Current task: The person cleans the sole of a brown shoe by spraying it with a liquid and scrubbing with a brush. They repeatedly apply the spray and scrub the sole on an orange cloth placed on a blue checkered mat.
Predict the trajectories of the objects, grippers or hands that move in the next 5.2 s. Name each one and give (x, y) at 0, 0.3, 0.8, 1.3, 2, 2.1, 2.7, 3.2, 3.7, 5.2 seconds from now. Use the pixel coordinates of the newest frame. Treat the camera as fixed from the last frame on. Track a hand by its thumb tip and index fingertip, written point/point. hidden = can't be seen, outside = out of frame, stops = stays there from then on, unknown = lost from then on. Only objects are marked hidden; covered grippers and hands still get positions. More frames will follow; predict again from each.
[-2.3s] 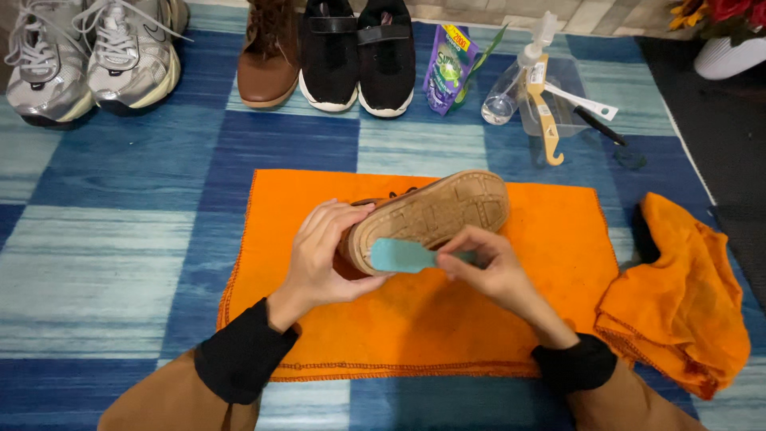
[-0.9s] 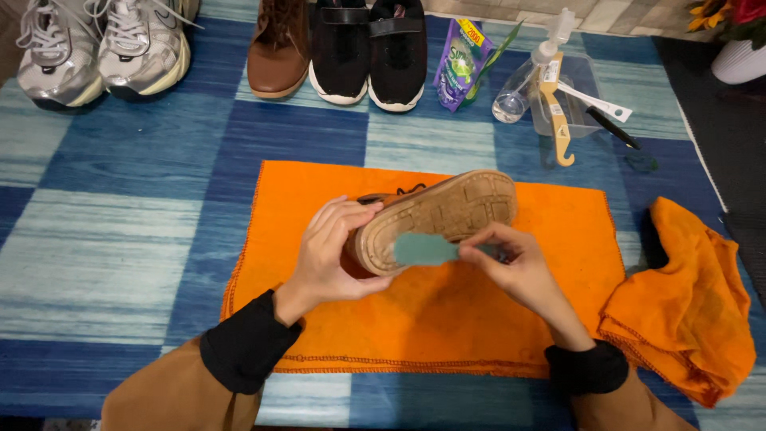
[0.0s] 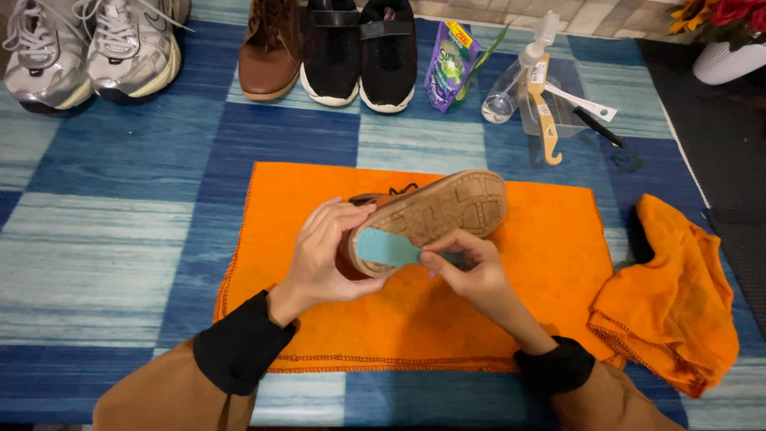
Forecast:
teal scrub brush: (407, 251) (412, 245) (431, 245) (409, 233) (414, 238) (419, 241) (415, 237) (438, 229) (428, 231) (430, 213)
right hand: (420, 256)/(424, 249) (424, 252)/(430, 245) (443, 245)/(448, 238) (423, 238)/(425, 229) (424, 246)/(428, 239) (432, 246)/(436, 241) (431, 244)/(431, 239) (453, 234)/(454, 230) (441, 237)/(435, 244) (436, 217)/(443, 210)

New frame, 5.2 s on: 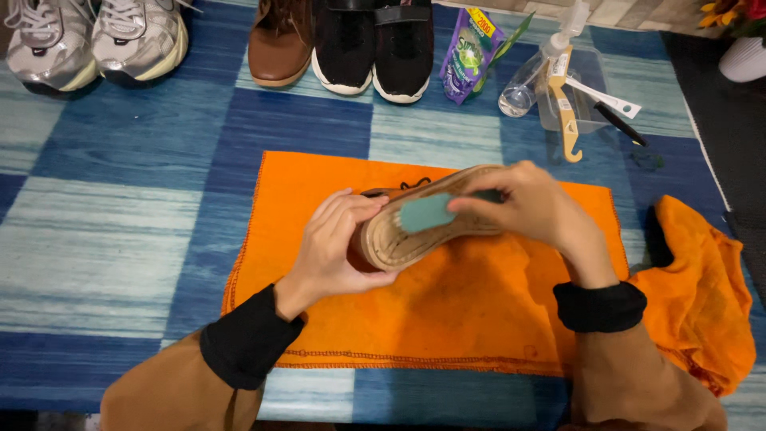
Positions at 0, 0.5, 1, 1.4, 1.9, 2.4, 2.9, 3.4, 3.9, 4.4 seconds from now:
teal scrub brush: (445, 208) (427, 211) (432, 210) (441, 205) (453, 206) (415, 239) (431, 220) (414, 242) (433, 230) (418, 245)
right hand: (451, 212)/(458, 205) (426, 212)/(439, 210) (429, 217)/(446, 218) (448, 212)/(458, 209) (458, 212)/(466, 211) (421, 236)/(435, 237) (435, 221)/(450, 223) (419, 245)/(437, 247) (436, 234)/(449, 233) (419, 248)/(434, 241)

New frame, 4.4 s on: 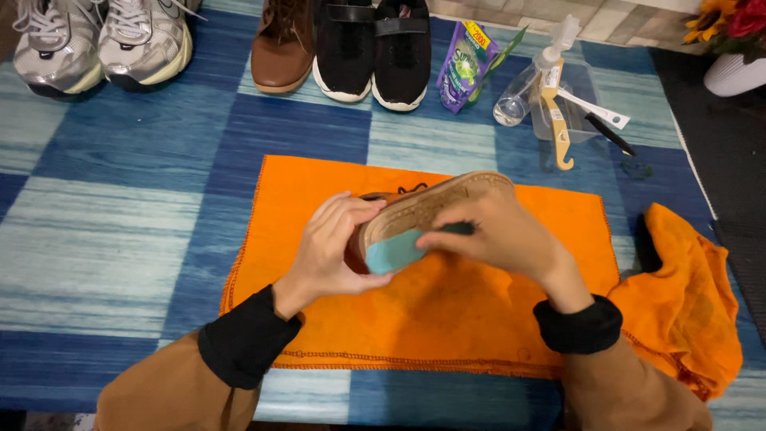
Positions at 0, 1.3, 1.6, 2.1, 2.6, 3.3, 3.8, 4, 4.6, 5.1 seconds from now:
teal scrub brush: (414, 244) (449, 224) (450, 229) (448, 229) (446, 227) (425, 234) (445, 212) (425, 232) (440, 219) (434, 229)
right hand: (416, 247)/(429, 240) (453, 228)/(461, 226) (454, 232)/(461, 230) (452, 231)/(457, 225) (451, 230)/(458, 225) (429, 235)/(437, 235) (452, 216)/(460, 214) (428, 233)/(438, 231) (444, 221)/(455, 224) (441, 232)/(452, 239)

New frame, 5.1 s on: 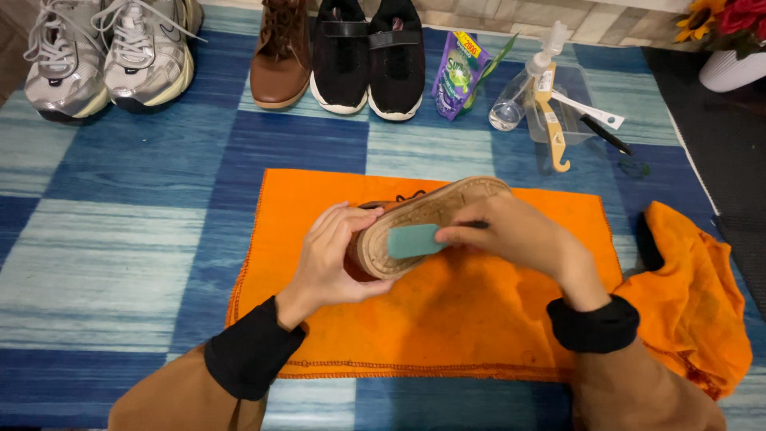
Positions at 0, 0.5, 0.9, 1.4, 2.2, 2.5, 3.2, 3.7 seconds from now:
teal scrub brush: (433, 237) (449, 225) (446, 226) (429, 237) (438, 220) (442, 216) (443, 232) (453, 224)
right hand: (440, 240)/(451, 246) (461, 227)/(470, 236) (452, 226)/(462, 235) (432, 239)/(444, 242) (436, 219)/(452, 229) (446, 220)/(458, 225) (445, 233)/(453, 235) (461, 226)/(469, 227)

